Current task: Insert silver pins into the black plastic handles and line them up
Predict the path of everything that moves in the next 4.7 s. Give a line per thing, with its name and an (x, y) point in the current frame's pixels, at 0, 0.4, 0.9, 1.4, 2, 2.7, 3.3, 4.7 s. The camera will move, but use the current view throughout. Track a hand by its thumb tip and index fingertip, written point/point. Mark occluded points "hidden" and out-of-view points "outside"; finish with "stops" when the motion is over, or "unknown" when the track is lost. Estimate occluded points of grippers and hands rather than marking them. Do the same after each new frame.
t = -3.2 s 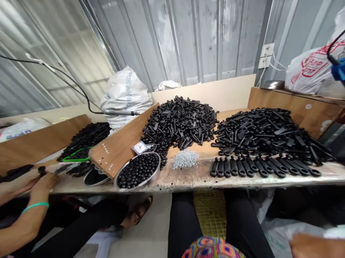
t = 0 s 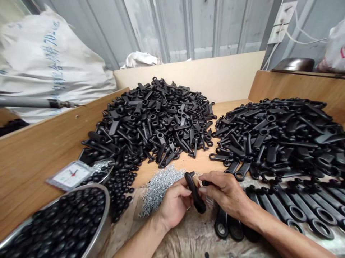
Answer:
black plastic handle: (195, 192) (187, 191) (188, 195) (192, 193) (191, 194) (211, 212) (210, 208) (208, 213)
left hand: (190, 193)/(197, 186) (189, 181)/(193, 181) (191, 181)/(197, 177) (195, 185)/(197, 172) (194, 183)/(198, 171) (205, 198)/(206, 191) (209, 212)/(209, 195) (215, 233)/(218, 215)
right hand: (205, 189)/(202, 191) (204, 179)/(201, 178) (200, 177)/(199, 181) (201, 178)/(204, 185) (200, 180)/(199, 186) (212, 191)/(217, 194) (225, 189)/(226, 190) (220, 192)/(218, 197)

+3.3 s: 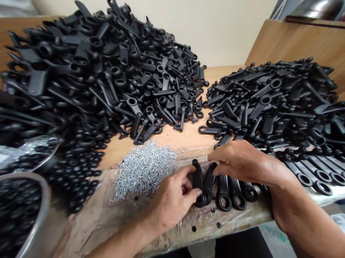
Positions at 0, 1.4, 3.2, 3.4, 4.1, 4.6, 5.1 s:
black plastic handle: (198, 183) (195, 189) (200, 195) stops
black plastic handle: hidden hidden hidden hidden (146, 155) (182, 188) (184, 183)
small black plastic ball: hidden hidden hidden hidden hidden (86, 186) (112, 182)
left hand: (197, 191)/(197, 172) (203, 211)/(207, 193) (193, 183)/(193, 173) (188, 175)/(186, 168) (160, 164)/(166, 163) (187, 184)/(190, 154) (186, 185)/(194, 168)
right hand: (217, 166)/(217, 167) (211, 170)/(207, 174) unknown

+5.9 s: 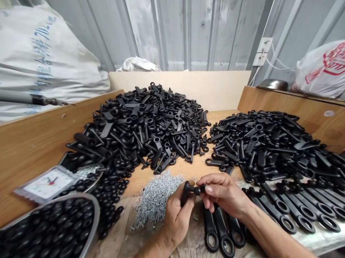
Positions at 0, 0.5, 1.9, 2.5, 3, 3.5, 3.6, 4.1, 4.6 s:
black plastic handle: (186, 193) (185, 191) (205, 231) (208, 232) (205, 235) stops
black plastic handle: hidden hidden hidden hidden hidden hidden hidden (199, 149) (197, 176)
small black plastic ball: (202, 189) (207, 179) (241, 167) (239, 165) (238, 166) (247, 158) (256, 154) (253, 152) (221, 168)
left hand: (194, 194)/(197, 196) (192, 187)/(194, 194) (202, 222)/(207, 209) (201, 226)/(202, 220) unknown
right hand: (206, 189)/(199, 185) (210, 179)/(205, 174) (246, 166)/(238, 161) (241, 166)/(237, 159) (240, 164)/(236, 159) (252, 157)/(246, 153) (260, 153)/(254, 149) (259, 150)/(250, 149) (225, 170)/(218, 165)

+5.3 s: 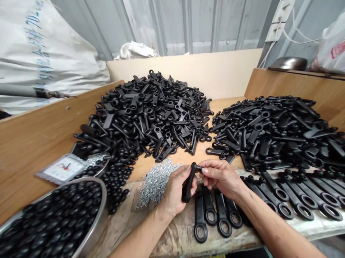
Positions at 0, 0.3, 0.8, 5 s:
black plastic handle: (189, 182) (190, 182) (195, 188) (210, 203)
small black plastic ball: (201, 169) (201, 170) (205, 175) hidden
left hand: (192, 167)/(194, 174) (193, 168)/(195, 174) (194, 175)/(197, 187) (183, 175)/(184, 162)
right hand: (204, 170)/(200, 168) (204, 169)/(200, 170) (207, 173)/(204, 174) (178, 176)/(174, 169)

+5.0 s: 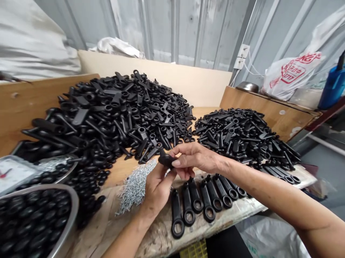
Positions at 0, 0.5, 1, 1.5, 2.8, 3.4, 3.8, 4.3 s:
black plastic handle: (167, 160) (143, 163) (145, 154) (127, 150) (132, 151) stops
black plastic handle: hidden (198, 148) hidden hidden (191, 148) (173, 172) stops
black plastic handle: hidden hidden hidden hidden hidden hidden (202, 151) (189, 154)
left hand: (175, 167)/(175, 156) (152, 161)/(151, 160) (154, 155)/(152, 156) (140, 150)/(139, 151) (143, 152)/(143, 153) stops
right hand: (175, 163)/(169, 160) (205, 151)/(204, 150) (185, 170)/(179, 164) (173, 180)/(168, 170) (197, 148)/(195, 148) (178, 160)/(172, 162) (204, 153)/(203, 152) (184, 147)/(192, 148)

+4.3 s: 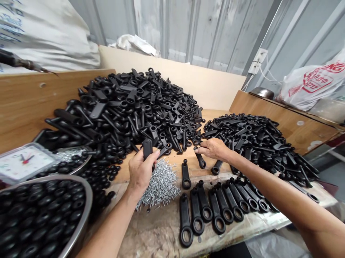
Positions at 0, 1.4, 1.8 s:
black plastic handle: (200, 158) hidden (190, 176)
right hand: (196, 151)/(203, 152) (184, 184)/(184, 184) (194, 183)/(189, 175)

